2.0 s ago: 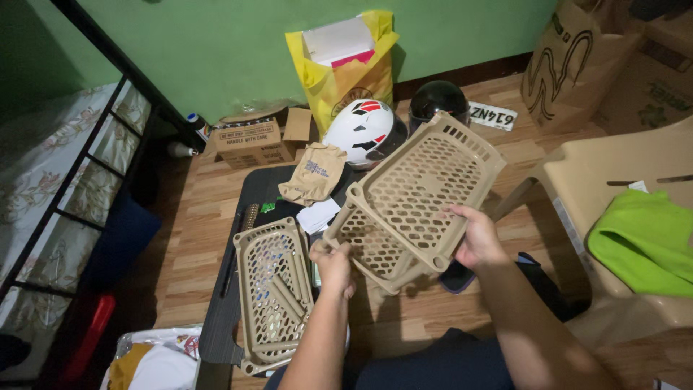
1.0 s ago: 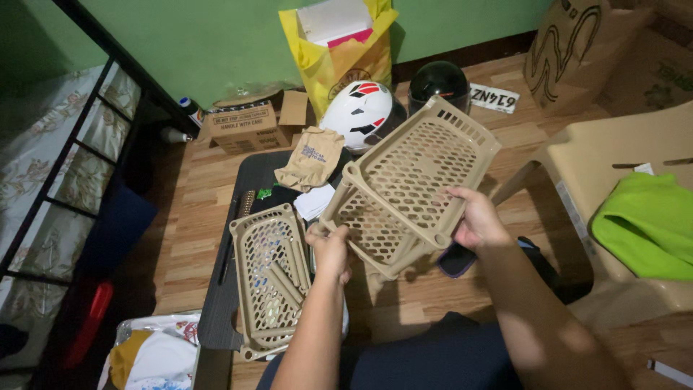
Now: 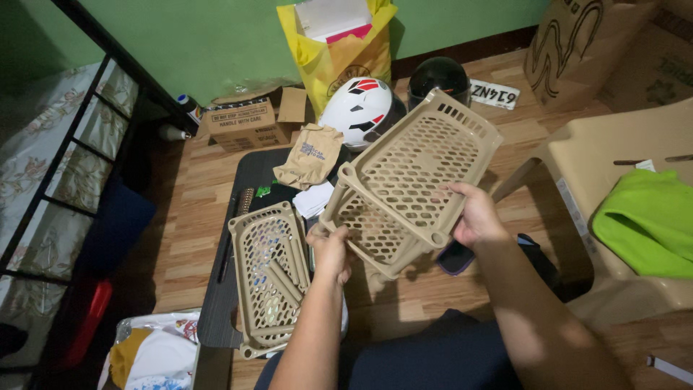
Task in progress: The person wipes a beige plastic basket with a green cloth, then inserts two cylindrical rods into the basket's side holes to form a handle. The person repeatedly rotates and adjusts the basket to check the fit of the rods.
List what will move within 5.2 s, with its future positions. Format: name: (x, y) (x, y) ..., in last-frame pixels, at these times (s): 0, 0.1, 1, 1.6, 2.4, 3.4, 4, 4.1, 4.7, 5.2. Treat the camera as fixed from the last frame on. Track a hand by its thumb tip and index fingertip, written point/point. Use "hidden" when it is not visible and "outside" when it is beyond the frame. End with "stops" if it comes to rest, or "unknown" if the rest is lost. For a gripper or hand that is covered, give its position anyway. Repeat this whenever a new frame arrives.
beige two-tier plastic basket rack: (409, 184) (409, 184) (410, 179) (404, 178) (397, 155) (400, 158) (386, 151) (392, 153) (397, 159) (407, 172)
left hand: (347, 227)/(325, 219) (347, 229)/(324, 221) (346, 223)/(324, 221) (348, 227)/(324, 222) (349, 227)/(324, 220) (357, 226)/(333, 218) (348, 227)/(316, 222) (348, 227)/(314, 222) (336, 236)/(295, 232) (348, 237)/(307, 229)
right hand: (453, 185)/(441, 185) (454, 186)/(440, 186) (455, 182)/(441, 182) (442, 184)/(433, 183) (434, 204)/(405, 199) (448, 208)/(422, 215) (444, 200)/(415, 193) (447, 192)/(418, 190) (447, 190)/(431, 190) (480, 159)/(462, 154)

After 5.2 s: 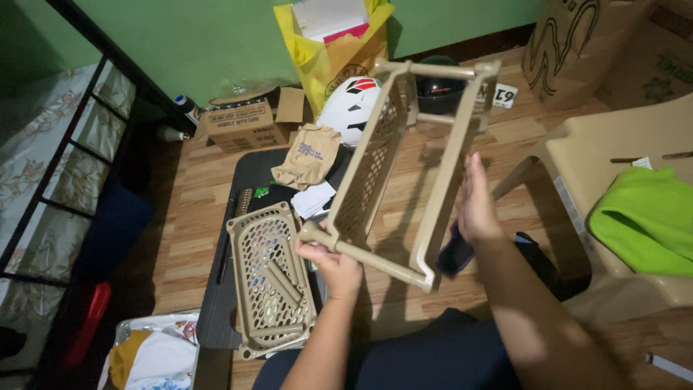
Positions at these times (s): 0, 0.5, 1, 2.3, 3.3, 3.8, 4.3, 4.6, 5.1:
beige two-tier plastic basket rack: (404, 171) (419, 176) (433, 171) (376, 207) (376, 201) (377, 201) (381, 198) (382, 204) (412, 189)
left hand: (346, 237)/(305, 229) (373, 244)/(338, 229) (376, 255)/(356, 202) (360, 246)/(343, 220) (359, 247)/(345, 223) (363, 246)/(345, 224) (371, 245)/(358, 225) (373, 240)/(361, 228) (384, 279)/(375, 285)
right hand: (477, 157)/(459, 153) (451, 180)/(456, 156) (467, 176)/(470, 153) (401, 209)/(414, 173) (425, 189)/(427, 174) (409, 197)/(444, 158) (411, 197)/(444, 164) (407, 201)/(425, 180) (390, 213)/(397, 201)

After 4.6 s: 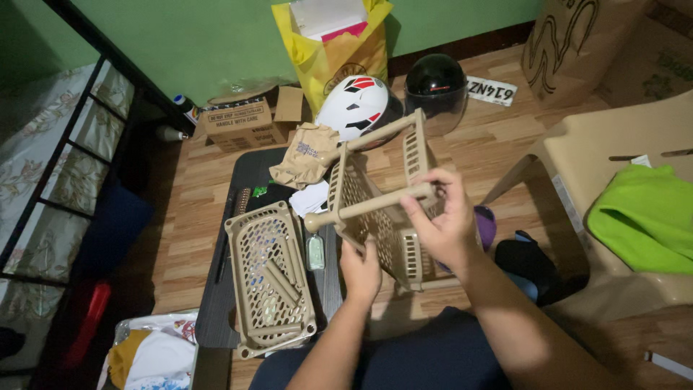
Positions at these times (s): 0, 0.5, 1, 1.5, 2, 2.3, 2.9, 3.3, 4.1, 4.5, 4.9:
beige two-tier plastic basket rack: (379, 203) (409, 188) (418, 187) (417, 181) (385, 154) (391, 156) (380, 170) (377, 168) (375, 160) (370, 172) (370, 181)
left hand: (370, 238)/(359, 226) (381, 278)/(373, 283) (355, 220)/(365, 217) (354, 223)/(362, 220) (345, 220)/(355, 211) (370, 219)/(381, 210) (325, 221)/(335, 218) (321, 224)/(327, 216) (313, 211)/(344, 204) (350, 226)/(362, 223) (351, 228)/(363, 227)
right hand: (404, 200)/(422, 178) (387, 211)/(394, 199) (389, 237)/(384, 227) (371, 259)/(361, 246) (382, 233)/(399, 209) (406, 216)/(398, 223) (439, 193)/(427, 206) (435, 197)/(427, 208) (441, 201)/(429, 198) (458, 180)/(428, 186) (454, 175)/(423, 187)

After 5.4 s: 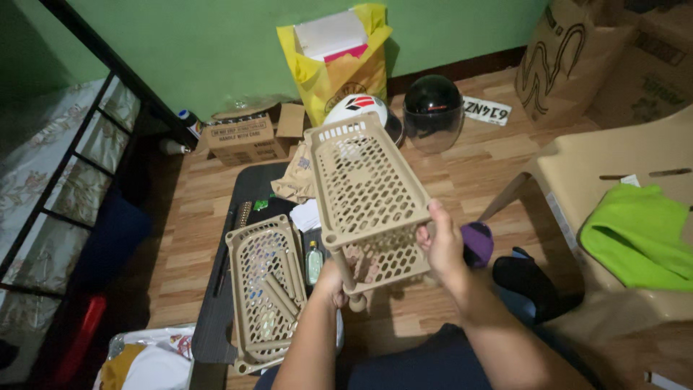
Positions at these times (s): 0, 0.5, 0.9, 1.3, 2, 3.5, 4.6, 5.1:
beige two-tier plastic basket rack: (368, 200) (370, 198) (379, 216) (393, 221) (399, 222) (408, 229) (380, 242) (383, 252)
left hand: (348, 247)/(362, 246) (348, 248)/(361, 248) (355, 260)/(367, 259) (365, 263)/(375, 270) (366, 270)/(379, 274) (358, 271)/(366, 259) (300, 220)/(309, 209) (309, 230)/(300, 222)
right hand: (436, 205)/(421, 209) (439, 210)/(422, 217) (400, 222)/(438, 194) (358, 246)/(371, 207) (371, 229)/(380, 207) (440, 198)/(431, 197) (423, 229)/(412, 219) (423, 249)/(398, 216)

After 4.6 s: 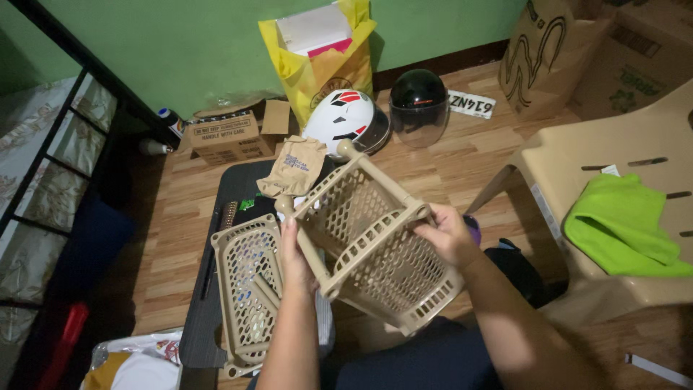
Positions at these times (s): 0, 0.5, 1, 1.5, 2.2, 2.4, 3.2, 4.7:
beige two-tier plastic basket rack: (374, 241) (376, 251) (390, 249) (402, 273) (387, 250) (385, 246) (377, 230) (384, 243)
left hand: (292, 221)/(301, 209) (301, 230)/(292, 223) (318, 230)/(282, 208) (343, 229)/(331, 214) (323, 233)/(320, 213) (319, 233)/(318, 211) (336, 237)/(315, 231) (322, 236)/(326, 248)
right hand: (416, 227)/(404, 218) (416, 247)/(391, 215) (409, 246)/(393, 209) (381, 289)/(366, 262) (389, 274)/(359, 244) (388, 279)/(358, 252) (402, 212)/(403, 197) (417, 216)/(414, 225)

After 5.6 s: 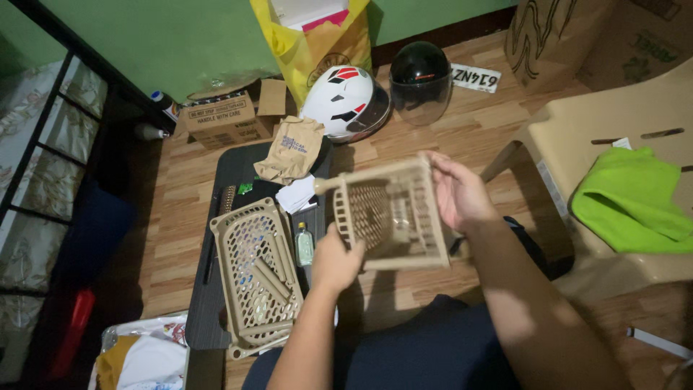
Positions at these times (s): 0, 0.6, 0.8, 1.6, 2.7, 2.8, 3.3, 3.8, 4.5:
beige two-tier plastic basket rack: (387, 214) (371, 200) (370, 199) (373, 202) (373, 220) (375, 224) (383, 243) (381, 236) (366, 212)
left hand: (362, 240)/(345, 227) (349, 229)/(332, 225) (349, 229)/(330, 223) (353, 230)/(332, 223) (320, 222)/(307, 196) (322, 222)/(310, 197) (322, 220)/(319, 202) (320, 219)/(314, 203) (315, 214)/(296, 186)
right hand: (441, 161)/(424, 162) (407, 181)/(395, 181) (410, 182)/(397, 178) (403, 187)/(394, 177) (395, 203)/(377, 205) (389, 208)/(371, 204) (367, 244)/(350, 240) (387, 247)/(364, 249) (423, 188)/(412, 191)

